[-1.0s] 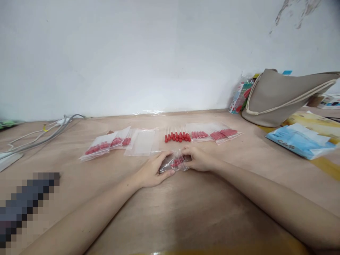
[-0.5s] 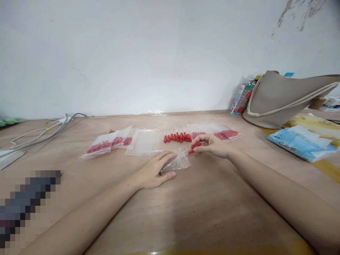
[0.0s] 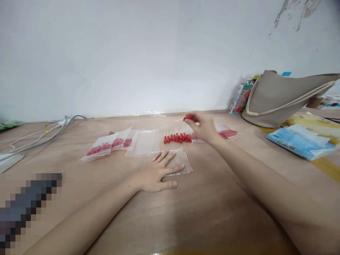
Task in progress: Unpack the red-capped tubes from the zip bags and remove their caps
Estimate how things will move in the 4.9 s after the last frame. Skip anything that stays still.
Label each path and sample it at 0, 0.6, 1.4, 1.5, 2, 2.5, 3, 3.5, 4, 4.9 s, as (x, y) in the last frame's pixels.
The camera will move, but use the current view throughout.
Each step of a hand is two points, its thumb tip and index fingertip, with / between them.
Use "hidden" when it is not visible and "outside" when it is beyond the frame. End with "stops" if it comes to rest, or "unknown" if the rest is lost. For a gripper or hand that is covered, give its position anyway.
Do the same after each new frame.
clear zip bag: (178, 162) (176, 166) (174, 170) (172, 169) (139, 142) stops
clear zip bag: (228, 133) (228, 133) (228, 133) (228, 133) (222, 133) (221, 117) (171, 170) (172, 174) (171, 177) (168, 179)
bunch of red-capped tubes: (188, 118) (174, 135) (174, 135) (174, 135) hidden hidden hidden hidden hidden hidden
right hand: (186, 120)/(185, 117) (175, 136)/(173, 136) (197, 146)/(194, 145) (207, 138)/(204, 134) (227, 141)/(224, 136) (236, 113)/(234, 110) (180, 158)/(180, 159) (178, 163)/(182, 152) (176, 166)/(185, 154) (176, 172)/(182, 158)

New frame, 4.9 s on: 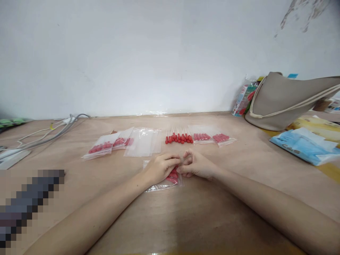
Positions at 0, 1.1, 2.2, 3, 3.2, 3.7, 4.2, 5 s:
clear zip bag: (169, 178) (170, 178) (170, 176) (168, 175) (167, 168) (173, 166) (176, 161) (177, 161)
bunch of red-capped tubes: hidden hidden hidden hidden hidden hidden (179, 158) (212, 122)
left hand: (176, 163)/(182, 163) (176, 164)/(183, 164) (176, 165)/(180, 166) (175, 166)/(176, 167) (170, 159)/(175, 157) (171, 174)/(173, 154) (176, 168)/(178, 153) (175, 168)/(177, 154)
right hand: (177, 172)/(183, 158) (181, 175)/(184, 160) (180, 167)/(183, 164) (183, 166)/(183, 169) (185, 169)/(184, 169) (181, 162)/(178, 161) (181, 162)/(179, 158) (216, 120)/(215, 118)

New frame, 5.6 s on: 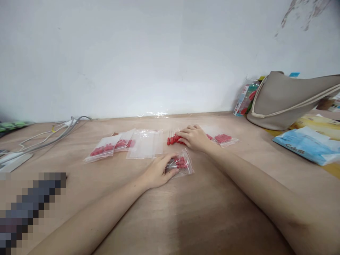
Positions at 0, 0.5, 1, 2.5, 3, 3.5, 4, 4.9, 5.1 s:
clear zip bag: (180, 164) (179, 162) (180, 162) (184, 166) (184, 167) (184, 168) (183, 168) (163, 152) (144, 143)
bunch of red-capped tubes: (180, 163) (179, 162) (181, 162) (217, 123) (189, 132) (196, 132) (195, 137) stops
left hand: (178, 170)/(180, 156) (177, 168)/(180, 155) (178, 169)/(181, 155) (182, 178)/(186, 160) unknown
right hand: (180, 139)/(178, 136) (187, 166)/(183, 160) (186, 169)/(184, 160) (219, 120)/(220, 120) (187, 133)/(185, 132) (193, 130)/(192, 130) (200, 139)/(197, 138) (212, 137)/(212, 134) (219, 143)/(220, 134)

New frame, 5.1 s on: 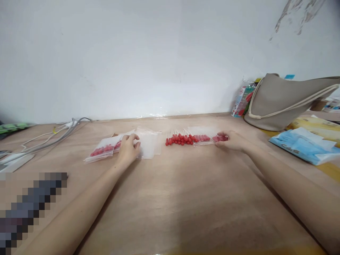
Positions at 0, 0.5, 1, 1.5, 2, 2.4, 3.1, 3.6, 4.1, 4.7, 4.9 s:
clear zip bag: (220, 137) (222, 136) (192, 132) (179, 171) (181, 168) (174, 177) (173, 177) (173, 176) (171, 174) (171, 171) (169, 170)
left hand: (139, 142)/(139, 139) (149, 146)/(149, 143) (148, 143)/(148, 134) (181, 184)/(186, 158) (178, 167)/(177, 165) (179, 164)/(187, 163) (180, 165)/(184, 165) (182, 163)/(184, 165) (178, 161)/(182, 164) (171, 158)/(180, 160) (171, 157)/(179, 157)
right hand: (217, 143)/(218, 135) (227, 142)/(228, 135) (204, 136)/(202, 130) (188, 167)/(183, 154) (185, 166)/(188, 153) (181, 169)/(184, 155) (184, 169)/(180, 157) (183, 168)/(182, 156) (185, 164)/(182, 168) (188, 166)/(186, 169) (188, 164)/(184, 166)

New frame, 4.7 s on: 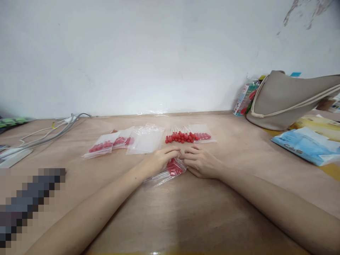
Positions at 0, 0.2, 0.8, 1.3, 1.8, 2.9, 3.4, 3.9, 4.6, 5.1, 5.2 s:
clear zip bag: (169, 170) (168, 169) (173, 166) (177, 166) (179, 165) (179, 165) (179, 165) (177, 167) (177, 166) stops
bunch of red-capped tubes: hidden hidden hidden (180, 161) (191, 152) (166, 136) stops
bunch of red-capped tubes: hidden hidden hidden hidden (179, 169) (179, 169) (179, 169) (179, 169) (178, 167) (180, 164) (184, 161)
left hand: (170, 156)/(180, 158) (170, 155)/(179, 156) (171, 178)/(171, 156) (174, 175)/(176, 155) (174, 174)/(176, 156) (175, 175)/(178, 161) (174, 175)/(178, 159) (174, 172)/(178, 158) stops
right hand: (187, 165)/(185, 167) (188, 162)/(183, 164) (181, 167)/(179, 164) (178, 163)/(175, 160) (194, 152)/(192, 149) (167, 137)/(166, 139) (192, 159)/(191, 155) (184, 163)/(180, 162) (185, 178)/(180, 168) (182, 171)/(185, 165) (186, 168)/(188, 163)

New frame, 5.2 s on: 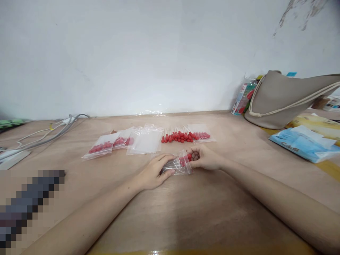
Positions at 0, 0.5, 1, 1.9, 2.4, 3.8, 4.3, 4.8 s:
clear zip bag: (178, 164) (179, 164) (181, 162) (154, 142) (143, 140) stops
zip bag of red-capped tubes: (201, 133) (201, 133) (201, 133) (201, 133) (201, 133) (185, 143) (177, 170) (177, 168)
bunch of red-capped tubes: (184, 160) (191, 151) (209, 120) (182, 126) (177, 131) hidden (178, 134) (178, 134)
left hand: (174, 171)/(178, 158) (174, 172)/(177, 157) (178, 172)/(176, 158) (148, 141)/(147, 138) (142, 144)/(139, 144) (145, 141)/(146, 134) (172, 175)/(182, 162) (173, 172)/(179, 161)
right hand: (186, 167)/(188, 162) (192, 150)/(191, 150) (211, 117)/(209, 117) (181, 127)/(179, 126) (171, 135)/(173, 129) (190, 131)/(193, 131) (185, 145)/(187, 148) (188, 165)/(189, 166)

